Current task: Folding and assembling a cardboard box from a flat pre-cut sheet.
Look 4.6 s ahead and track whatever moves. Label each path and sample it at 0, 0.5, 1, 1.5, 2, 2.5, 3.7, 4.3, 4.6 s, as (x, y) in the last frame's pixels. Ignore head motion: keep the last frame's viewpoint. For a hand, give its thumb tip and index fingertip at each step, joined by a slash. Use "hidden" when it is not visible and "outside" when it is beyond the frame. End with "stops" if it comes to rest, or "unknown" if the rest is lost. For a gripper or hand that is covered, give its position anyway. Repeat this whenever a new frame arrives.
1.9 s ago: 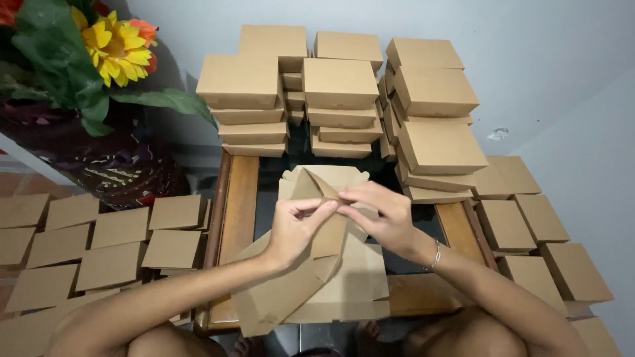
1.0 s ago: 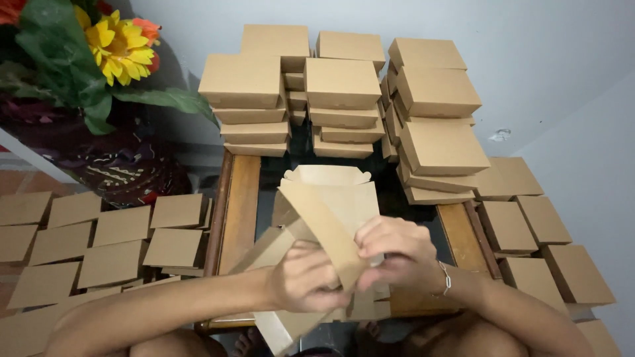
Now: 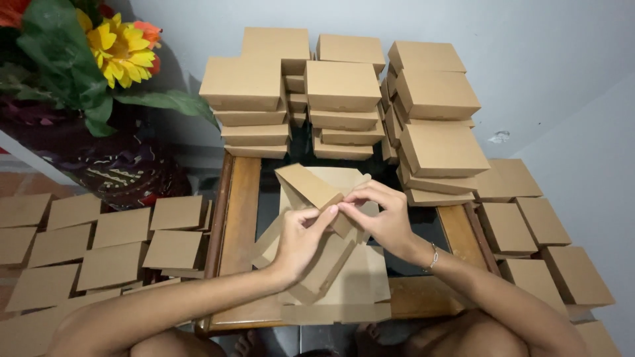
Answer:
partly folded brown cardboard box: (314, 231) (290, 198) (297, 197) (323, 201) (319, 198) (321, 200) (320, 203) (321, 202) (318, 196)
left hand: (334, 208)/(339, 228) (333, 214)/(340, 226) (344, 221)/(346, 228) (337, 212)/(344, 220) (334, 207)/(342, 208) (337, 207)/(345, 212) (337, 212)/(341, 221) (334, 211)/(339, 206) (344, 214)/(346, 226)
right hand: (339, 203)/(345, 201) (333, 214)/(337, 199) (337, 210)/(342, 211) (345, 207)/(355, 203) (347, 204)/(357, 199) (348, 201)/(358, 198) (347, 205)/(352, 203) (348, 202)/(353, 203) (352, 208)/(363, 187)

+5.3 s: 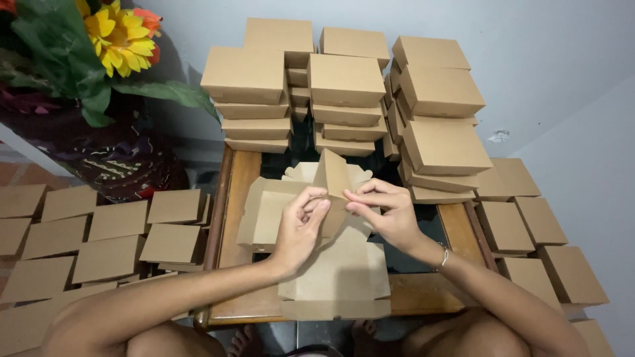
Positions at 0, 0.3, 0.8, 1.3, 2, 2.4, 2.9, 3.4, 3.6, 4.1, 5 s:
partly folded brown cardboard box: (303, 206) (303, 205) (306, 201) (306, 204) (306, 203) (305, 202) (304, 202) (304, 203) (305, 202) (318, 190) (321, 189)
left hand: (323, 204)/(330, 197) (326, 207)/(332, 210) (345, 223)/(344, 228) (353, 229)/(339, 250) (347, 241)/(333, 252) (340, 238)/(332, 247) (339, 236)/(322, 247) (335, 241)/(314, 247) (335, 235)/(314, 243) (344, 199)/(339, 217) (341, 198)/(341, 201)
right hand: (347, 203)/(345, 191) (346, 208)/(345, 202) (347, 214)/(337, 214) (349, 213)/(337, 214) (341, 231)/(337, 193) (343, 236)/(335, 220) (340, 230)/(331, 218) (340, 225)/(332, 210) (347, 217)/(343, 198) (357, 209)/(353, 193) (348, 206)/(358, 196)

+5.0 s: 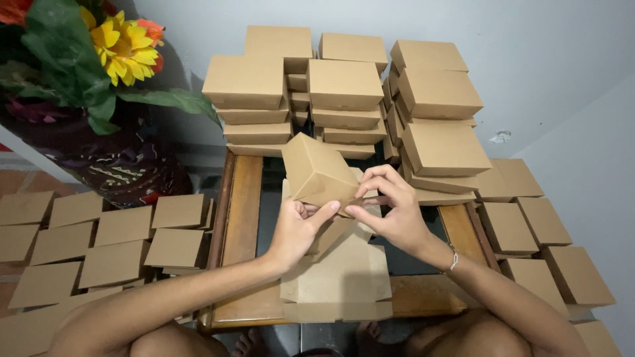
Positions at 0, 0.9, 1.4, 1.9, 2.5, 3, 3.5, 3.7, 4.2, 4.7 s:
partly folded brown cardboard box: (321, 190) (325, 190) (321, 189) (329, 196) (329, 201) (329, 199) (330, 192) (331, 190) (336, 191) (336, 204)
left hand: (341, 199)/(342, 202) (343, 204)/(339, 207) (342, 201)/(339, 205) (330, 189)/(335, 207) (334, 198)/(336, 210) (335, 197)/(340, 206) (346, 209)/(341, 216) (350, 211)/(343, 219) (344, 237)/(355, 233) (327, 221)/(331, 220)
right hand: (348, 207)/(358, 197) (352, 199)/(363, 200) (352, 198)/(362, 195) (355, 207)/(360, 153) (352, 212)/(357, 160) (345, 226)/(353, 164) (346, 219)/(357, 163) (346, 217)/(360, 162) (425, 172)/(377, 153) (392, 166)/(363, 169)

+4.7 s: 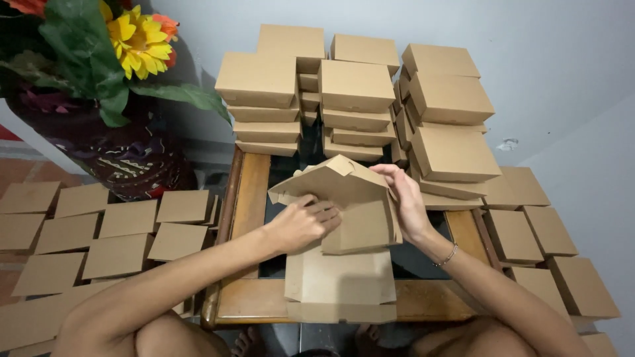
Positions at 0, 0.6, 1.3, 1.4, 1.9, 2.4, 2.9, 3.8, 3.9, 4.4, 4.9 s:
partly folded brown cardboard box: (342, 203) (333, 213) (327, 222) (326, 221) (320, 213) (312, 224) (308, 228) (318, 216) (318, 216) (323, 219) (327, 218)
left hand: (333, 220)/(337, 219) (335, 226)/(353, 226) (353, 210)/(349, 206) (353, 210)/(348, 205) (351, 211)/(349, 212) (354, 243)/(350, 225) (349, 248)/(340, 242) (353, 216)/(353, 237) (353, 214)/(351, 233) (359, 224)/(358, 237) (353, 212)/(356, 230)
right hand: (400, 167)/(370, 169) (353, 210)/(353, 183) (355, 214)/(333, 187) (354, 211)/(331, 189) (350, 216)/(367, 197) (357, 213)/(359, 186) (355, 218)/(354, 202) (348, 214)/(356, 207) (349, 211)/(357, 205) (349, 215)/(357, 210) (353, 212)/(360, 211)

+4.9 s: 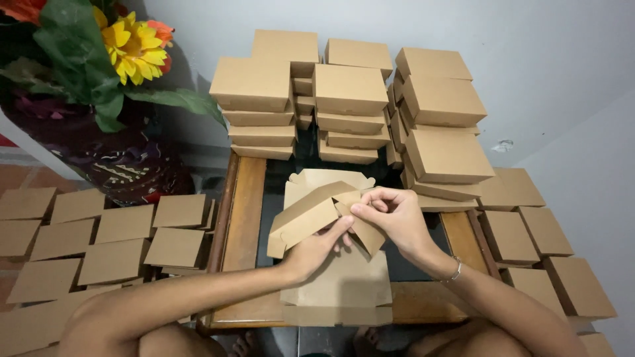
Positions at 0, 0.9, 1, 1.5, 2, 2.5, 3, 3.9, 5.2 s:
left hand: (351, 212)/(354, 230) (350, 210)/(350, 220) (351, 208)/(349, 220) (346, 210)/(351, 221) (340, 210)/(346, 205) (350, 224)/(346, 205) (346, 213)/(348, 213) (359, 219)/(358, 235) (347, 253)/(349, 253)
right hand: (351, 213)/(358, 212) (358, 205)/(366, 206) (358, 207)/(367, 207) (355, 204)/(369, 189) (357, 205)/(353, 197) (353, 213)/(358, 186) (355, 211)/(354, 196) (357, 221)/(357, 213) (346, 249)/(353, 218)

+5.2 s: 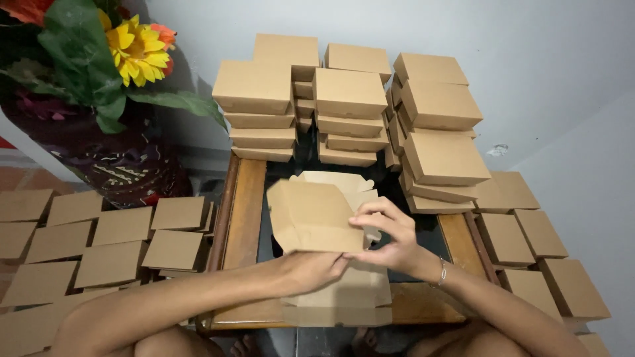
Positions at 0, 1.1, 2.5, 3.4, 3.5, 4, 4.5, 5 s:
partly folded brown cardboard box: (315, 220) (306, 210) (307, 209) (299, 216) (299, 216) (297, 218) (299, 216) (299, 221)
left hand: (345, 255)/(347, 255) (343, 239)/(333, 247) (339, 207)/(339, 207) (340, 215)/(337, 215) (340, 216)/(337, 215) (341, 219)/(336, 221) (335, 216)/(337, 208) (338, 221)/(337, 213)
right hand: (344, 251)/(351, 219) (333, 227)/(345, 202) (347, 210)/(352, 195) (347, 213)/(347, 208) (346, 213)/(348, 209) (345, 213)/(347, 208) (347, 213)/(350, 206) (345, 220)/(347, 219)

